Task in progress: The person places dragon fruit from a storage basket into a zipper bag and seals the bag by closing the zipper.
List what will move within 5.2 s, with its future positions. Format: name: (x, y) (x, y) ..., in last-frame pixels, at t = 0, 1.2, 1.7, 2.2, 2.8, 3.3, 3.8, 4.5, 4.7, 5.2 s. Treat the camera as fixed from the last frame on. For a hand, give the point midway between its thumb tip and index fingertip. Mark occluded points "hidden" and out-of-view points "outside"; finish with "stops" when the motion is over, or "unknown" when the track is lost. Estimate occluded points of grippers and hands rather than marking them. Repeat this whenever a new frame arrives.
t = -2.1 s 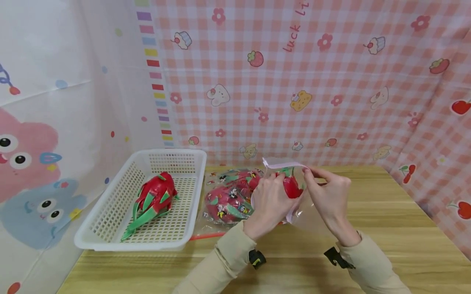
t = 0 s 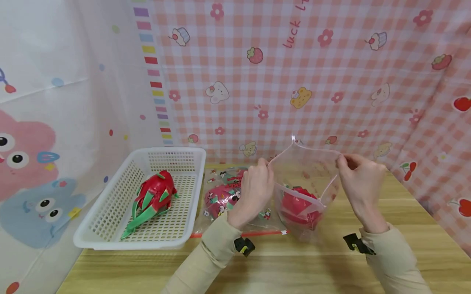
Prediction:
red dragon fruit with long green leaves: (154, 195) (154, 195) (154, 195) (154, 195) (154, 195) (158, 195) (161, 194) (165, 189) (168, 181) (196, 162)
left hand: (267, 167) (275, 158) (278, 161) (276, 160) (206, 156) (178, 173) (176, 185) (178, 179) (181, 172) (206, 157)

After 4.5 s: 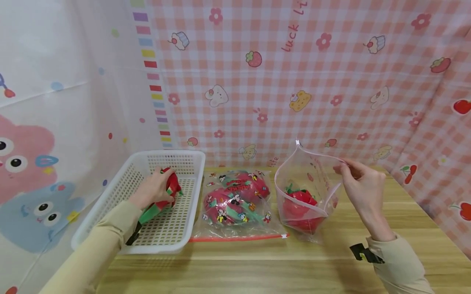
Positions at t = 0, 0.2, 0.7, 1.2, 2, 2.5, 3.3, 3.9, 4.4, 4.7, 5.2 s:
red dragon fruit with long green leaves: (163, 192) (166, 184) (194, 165) (226, 158) (276, 155) (285, 162) (305, 179) stops
left hand: (177, 183) (180, 175) (204, 160) (235, 155) (276, 155) (283, 162) (307, 174) (303, 182) (304, 172) (305, 175) (296, 169)
right hand: (335, 160) (333, 159) (331, 157) (329, 156) (328, 157) (328, 157) (325, 157) stops

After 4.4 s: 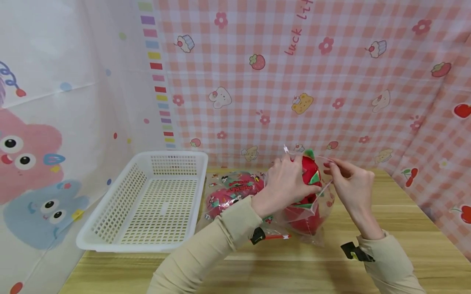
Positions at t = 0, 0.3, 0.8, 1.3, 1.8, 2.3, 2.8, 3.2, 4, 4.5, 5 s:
red dragon fruit: (303, 217) (303, 217) (303, 217) (303, 217) (303, 217) (303, 217) (303, 217) (303, 217) (303, 217) (303, 217) (316, 217)
red dragon fruit with long green leaves: (306, 176) (307, 179) (304, 179) (304, 178) (307, 178) (307, 178) (307, 178) (307, 178) (307, 178) (307, 178) (301, 184)
clear bag with pink zipper: (306, 200) (307, 200) (307, 199) (305, 197) (307, 192) (309, 193) (313, 191) (313, 191) (312, 191) (309, 195) (310, 195)
left hand: (306, 173) (307, 176) (298, 170) (296, 168) (277, 173) (280, 170) (285, 170) (287, 172) (280, 167) (278, 145) (277, 153)
right hand: (325, 159) (325, 160) (324, 160) (322, 160) (332, 159) (335, 153) (336, 148) (333, 154) (322, 200) (326, 211) (342, 207)

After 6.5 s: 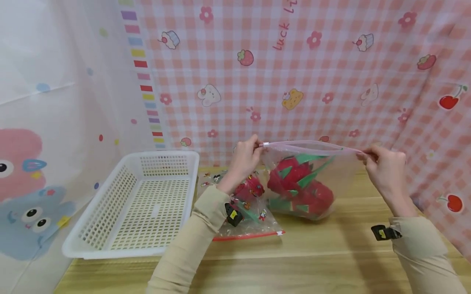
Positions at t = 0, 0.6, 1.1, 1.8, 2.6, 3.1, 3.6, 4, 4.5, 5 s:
red dragon fruit: (313, 199) (313, 191) (313, 192) (311, 184) stops
red dragon fruit with long green leaves: (290, 176) (291, 177) (289, 198) (291, 201) (293, 209) stops
clear bag with pink zipper: (306, 179) (306, 179) (308, 198) (307, 199) (309, 209) (309, 212) (306, 210) stops
left hand: (261, 147) (262, 157) (258, 200) (266, 211) (266, 229) (265, 232) (309, 256) (319, 247) (322, 238) (329, 235)
right hand: (354, 151) (355, 156) (358, 201) (350, 209) (349, 236) (338, 230) (332, 220) (331, 218) (330, 219) (332, 222)

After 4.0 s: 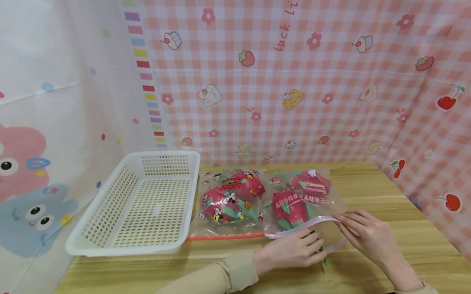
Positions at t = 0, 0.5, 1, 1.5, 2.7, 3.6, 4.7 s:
left hand: (319, 246) (322, 237) (329, 234) (330, 236) (273, 233) (266, 238) (268, 240)
right hand: (330, 217) (330, 218) (332, 220) (335, 221) (341, 243) (351, 238) (271, 240)

